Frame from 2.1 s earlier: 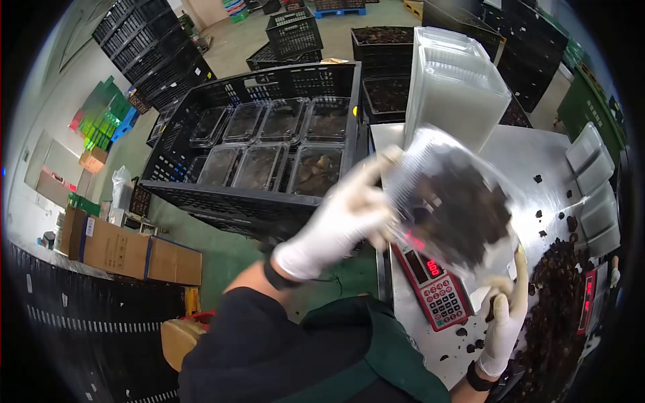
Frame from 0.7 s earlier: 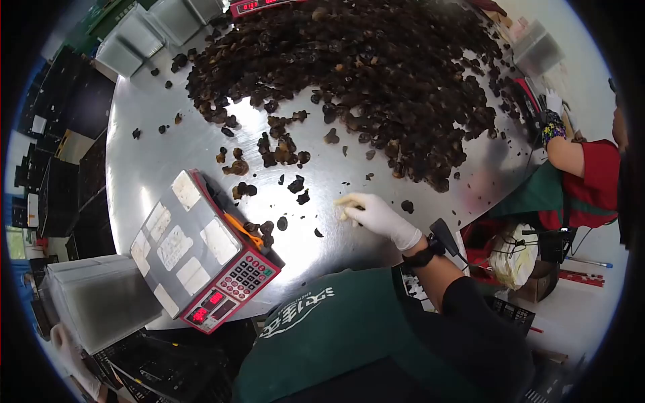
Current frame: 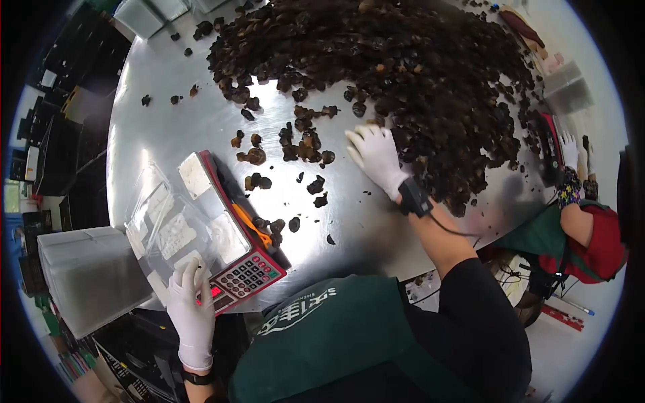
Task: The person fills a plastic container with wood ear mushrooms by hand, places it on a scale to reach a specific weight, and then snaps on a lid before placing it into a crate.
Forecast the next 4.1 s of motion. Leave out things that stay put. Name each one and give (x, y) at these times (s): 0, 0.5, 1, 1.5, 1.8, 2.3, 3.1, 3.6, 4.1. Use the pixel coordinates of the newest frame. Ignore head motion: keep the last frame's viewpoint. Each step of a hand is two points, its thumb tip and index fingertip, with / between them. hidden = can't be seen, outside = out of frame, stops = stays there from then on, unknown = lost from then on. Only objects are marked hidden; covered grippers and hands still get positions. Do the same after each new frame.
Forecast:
clear plastic clamshell container: (179, 224) (187, 223) (184, 222) (191, 217) (192, 217) (189, 221) (185, 223) stops
handful of wood ear mushrooms: (305, 147) (291, 150) (283, 151) (196, 242) stops
left hand: (204, 280)/(196, 261) (225, 269)/(218, 252) (224, 272)/(217, 256) (220, 272)/(215, 256) (218, 271)/(213, 254) (212, 275)/(202, 259) (215, 284)/(211, 270) (315, 262)/(298, 227) (306, 215)/(275, 199)
right hand: (349, 144)/(349, 132) (295, 157)/(290, 144) (266, 160)/(261, 155) (220, 202)/(212, 179) (359, 144)/(353, 139) (282, 231)/(272, 226) (224, 178)/(220, 158) (253, 144)/(248, 131) (301, 207)/(292, 204)

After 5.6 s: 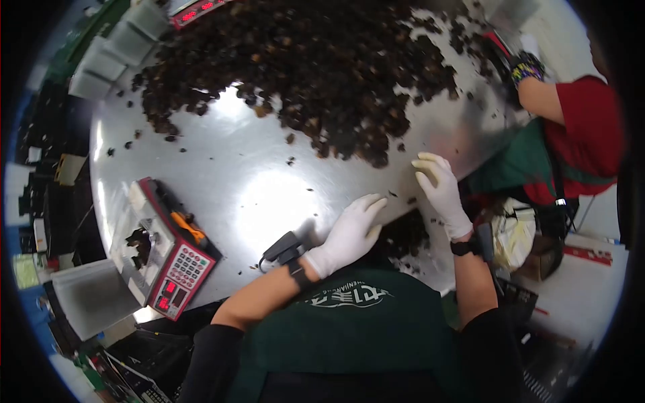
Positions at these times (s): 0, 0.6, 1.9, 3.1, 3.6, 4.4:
left hand: (376, 228)/(384, 202) (269, 246)/(263, 225) (267, 245)/(262, 228) (261, 244)/(258, 227) stops
right hand: (419, 176)/(417, 164) (263, 134)/(274, 122) (239, 136)/(222, 112) (245, 214)/(236, 204) (263, 201)/(257, 192) (243, 176)/(234, 166)

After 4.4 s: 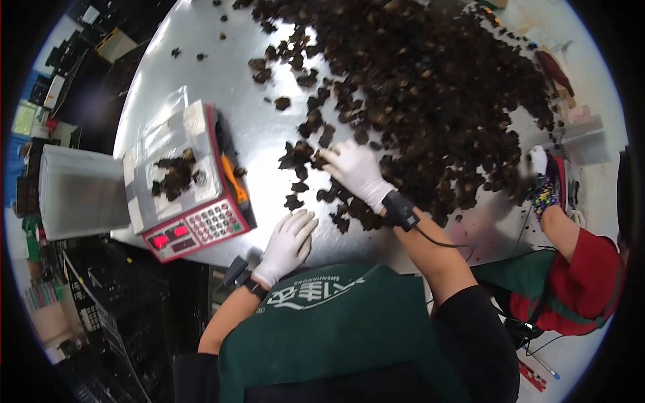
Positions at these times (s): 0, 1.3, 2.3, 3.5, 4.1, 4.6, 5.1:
handful of wood ear mushrooms: (300, 156) (143, 163) (175, 169) stops
left hand: (307, 238)/(315, 222) (158, 210)/(133, 195) (236, 225)/(239, 201) (155, 194)/(134, 176) (124, 212)/(104, 199) (117, 157)/(109, 147) (134, 148)/(126, 141)
right hand: (326, 168)/(323, 153) (138, 161)/(138, 159) (336, 160)/(338, 155) (173, 161)/(168, 157) (189, 112)/(191, 119) (232, 141)/(229, 156) (149, 142)/(137, 143)

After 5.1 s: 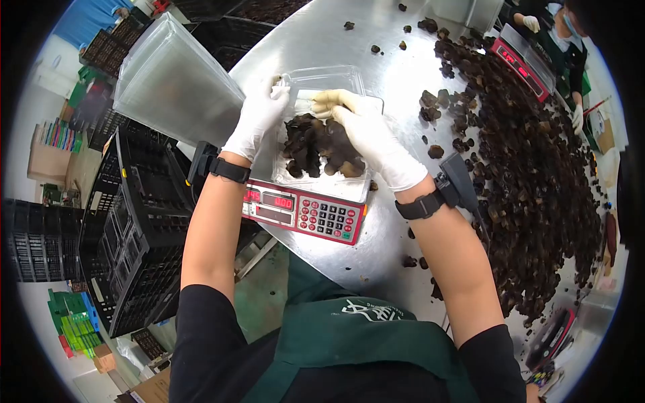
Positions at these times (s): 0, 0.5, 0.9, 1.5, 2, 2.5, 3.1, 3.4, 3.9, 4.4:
clear plastic clamshell container: (324, 129) (324, 129) (321, 128) (328, 151) (325, 150) (326, 150) (329, 156) (323, 155) (331, 160) (112, 242)
left hand: (287, 91)/(278, 76) (276, 86)/(268, 70) (281, 94)/(269, 74) (271, 178)/(278, 152) (270, 160)/(278, 140) (293, 187)/(273, 145) (293, 195)/(273, 164) (197, 181)/(189, 161) (306, 160)/(295, 150) (85, 260)/(87, 245)
right hand: (336, 109)/(317, 97) (416, 147)/(406, 137) (399, 169)/(385, 161) (391, 150)/(389, 132) (374, 149)/(368, 135) (378, 157)/(372, 142) (383, 170)/(378, 154) (411, 191)/(402, 177) (356, 214)/(348, 209) (216, 264)/(209, 251)

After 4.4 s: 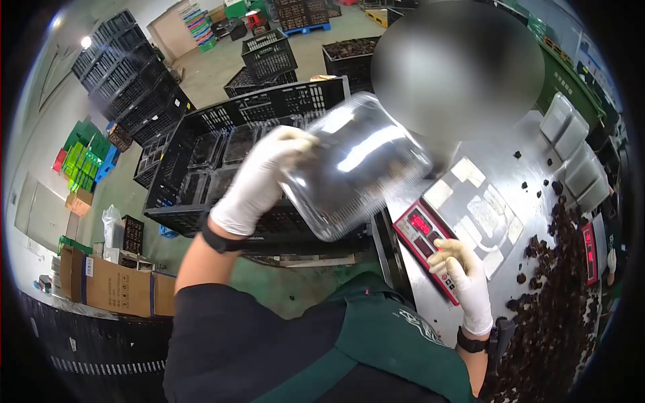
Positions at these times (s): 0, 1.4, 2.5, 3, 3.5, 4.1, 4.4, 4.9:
clear plastic clamshell container: hidden (522, 74) (501, 243) (513, 244) stops
handful of wood ear mushrooms: hidden (483, 359) (514, 332) (522, 255) (491, 244) stops
left hand: (305, 145)/(312, 137) (497, 103)/(499, 97) (474, 254)/(486, 241) (524, 253)/(551, 243) (491, 243)/(499, 241) (495, 305)/(506, 300) (497, 244)/(504, 238) (501, 225)/(506, 218)
right hand: (448, 260)/(440, 248) (471, 371)/(500, 366) (539, 327)/(535, 318) (546, 235)/(532, 239) (512, 226)/(497, 224) (507, 295)/(498, 281) (493, 348)/(485, 350) outside

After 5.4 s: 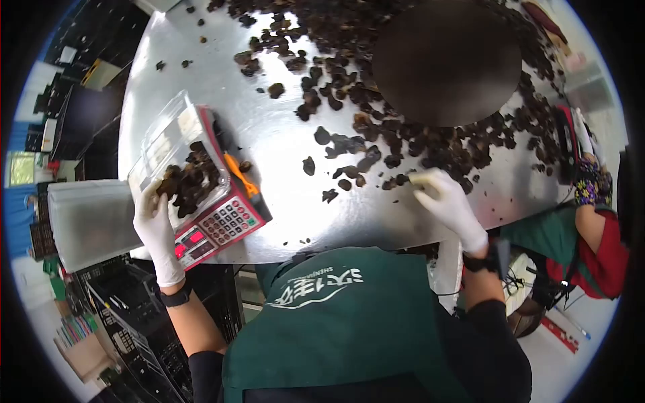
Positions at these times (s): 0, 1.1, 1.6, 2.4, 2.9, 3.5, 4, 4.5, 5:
small clump of wood ear mushrooms: hidden (332, 100) (274, 100) (163, 169) hidden hidden hidden hidden hidden
left hand: (163, 196)/(159, 181) (170, 202)/(160, 183) (172, 199)/(154, 175) (148, 209)/(144, 192) (142, 233)/(134, 218) (136, 269)/(124, 258) (148, 261)/(130, 252) (134, 265)/(116, 255) (145, 194)/(127, 172)
right hand: (418, 196)/(415, 181) (328, 107)/(324, 97) (272, 109)/(263, 101) (170, 174)/(160, 167) (293, 109)/(286, 85) (301, 96)/(299, 89) (178, 206)/(151, 188) (184, 120)/(184, 117) (232, 169)/(229, 163)

